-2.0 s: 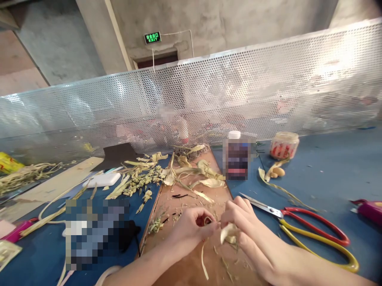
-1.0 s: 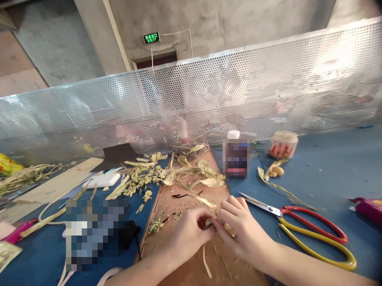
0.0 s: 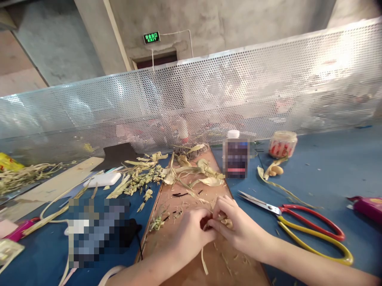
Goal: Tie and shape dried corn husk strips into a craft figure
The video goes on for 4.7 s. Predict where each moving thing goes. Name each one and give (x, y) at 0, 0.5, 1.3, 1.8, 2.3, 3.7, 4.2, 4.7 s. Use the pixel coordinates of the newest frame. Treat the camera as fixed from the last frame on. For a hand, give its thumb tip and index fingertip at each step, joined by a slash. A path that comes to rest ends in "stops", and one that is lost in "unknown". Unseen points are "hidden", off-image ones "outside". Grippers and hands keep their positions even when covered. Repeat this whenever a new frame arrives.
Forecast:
knotted corn husk strip figure: (212, 221) (214, 219) (209, 208) (215, 213) (204, 212) (209, 203) (210, 207) (210, 210)
left hand: (214, 231)/(212, 233) (218, 232)/(217, 230) (215, 213)/(213, 215) (219, 226)/(214, 215) (215, 218)/(213, 215) (206, 206)/(210, 209) (213, 214)/(210, 218) (216, 224)/(210, 227)
right hand: (214, 220)/(219, 223) (215, 217)/(210, 212) (220, 202)/(208, 191) (235, 217)/(209, 202) (237, 225)/(207, 213) (220, 206)/(210, 200) (218, 211)/(210, 204) (217, 212)/(209, 204)

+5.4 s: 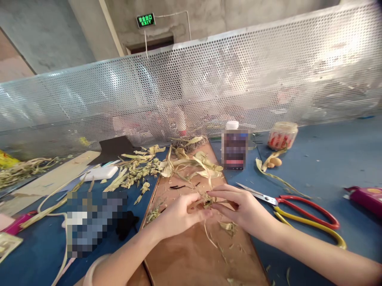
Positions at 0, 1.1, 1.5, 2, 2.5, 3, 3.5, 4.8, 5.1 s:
knotted corn husk strip figure: (207, 202) (208, 198) (208, 197) (207, 203) (206, 199) (206, 198) (207, 193) (206, 196) (207, 197)
left hand: (211, 211)/(211, 207) (203, 202)/(207, 209) (209, 205)/(205, 195) (215, 218)/(205, 203) (212, 213)/(202, 206) (212, 215)/(201, 209) (211, 210)/(205, 204) (208, 203)/(208, 205) (207, 205)/(209, 204)
right hand: (214, 206)/(205, 197) (216, 203)/(206, 194) (217, 202)/(207, 193) (216, 205)/(205, 194) (216, 203)/(208, 193) (218, 200)/(207, 190) (220, 195)/(208, 184) (221, 199)/(206, 190) (220, 197)/(214, 189)

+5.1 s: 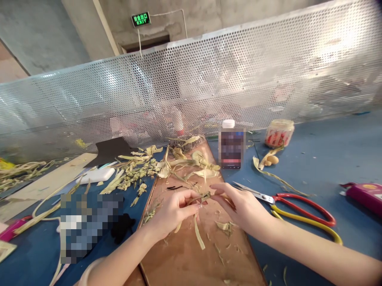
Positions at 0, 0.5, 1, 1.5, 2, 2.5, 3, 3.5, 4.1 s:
knotted corn husk strip figure: (203, 198) (203, 197) (205, 197) (203, 197) (202, 196) (204, 196) (209, 203) (208, 203) (209, 208)
left hand: (203, 206)/(205, 205) (203, 201)/(203, 206) (200, 196)/(200, 204) (208, 203)/(208, 190) (205, 199)/(209, 192) (206, 201)/(212, 199) (211, 211)/(216, 206) (213, 212)/(214, 206) (216, 234)/(213, 205)
right hand: (216, 198)/(210, 190) (215, 200)/(209, 197) (216, 201)/(206, 200) (214, 203)/(204, 200) (213, 203)/(202, 197) (214, 204)/(203, 192) (211, 194)/(213, 203) stops

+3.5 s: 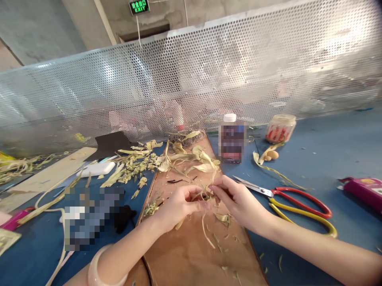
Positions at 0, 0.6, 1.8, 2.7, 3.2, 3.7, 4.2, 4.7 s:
left hand: (212, 204)/(213, 199) (215, 225)/(212, 198) (211, 214)/(206, 198) (199, 194)/(204, 198) (203, 195)/(202, 202) (211, 204)/(206, 195) (210, 201)/(209, 195) (216, 214)/(211, 194)

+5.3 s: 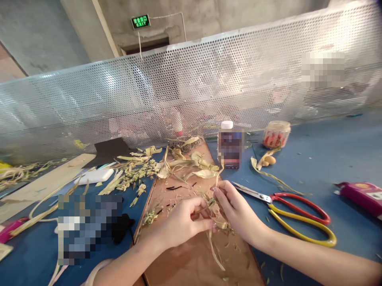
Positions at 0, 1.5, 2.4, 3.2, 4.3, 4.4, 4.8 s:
knotted corn husk strip figure: (211, 204) (209, 201) (211, 202) (211, 203) (207, 197) stops
left hand: (217, 224)/(211, 221) (209, 209)/(205, 211) (212, 213)/(208, 216) (209, 204)/(208, 214) (205, 200)/(199, 207) (203, 200)/(198, 206) (201, 199)/(198, 206)
right hand: (215, 189)/(214, 196) (214, 190)/(219, 197) (214, 191)/(219, 198) (210, 195)/(218, 199) (216, 200)/(215, 201) (215, 201)/(216, 206) (212, 201)/(209, 209)

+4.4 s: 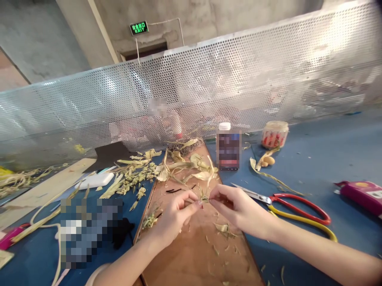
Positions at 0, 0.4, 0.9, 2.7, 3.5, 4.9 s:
knotted corn husk strip figure: (205, 200) (204, 200) (204, 200) (199, 207) (202, 210) (206, 206)
left hand: (202, 202)/(197, 209) (200, 202)/(198, 209) (201, 200)/(200, 209) (206, 211)/(202, 211) (207, 215)/(207, 213) (210, 211)/(210, 214)

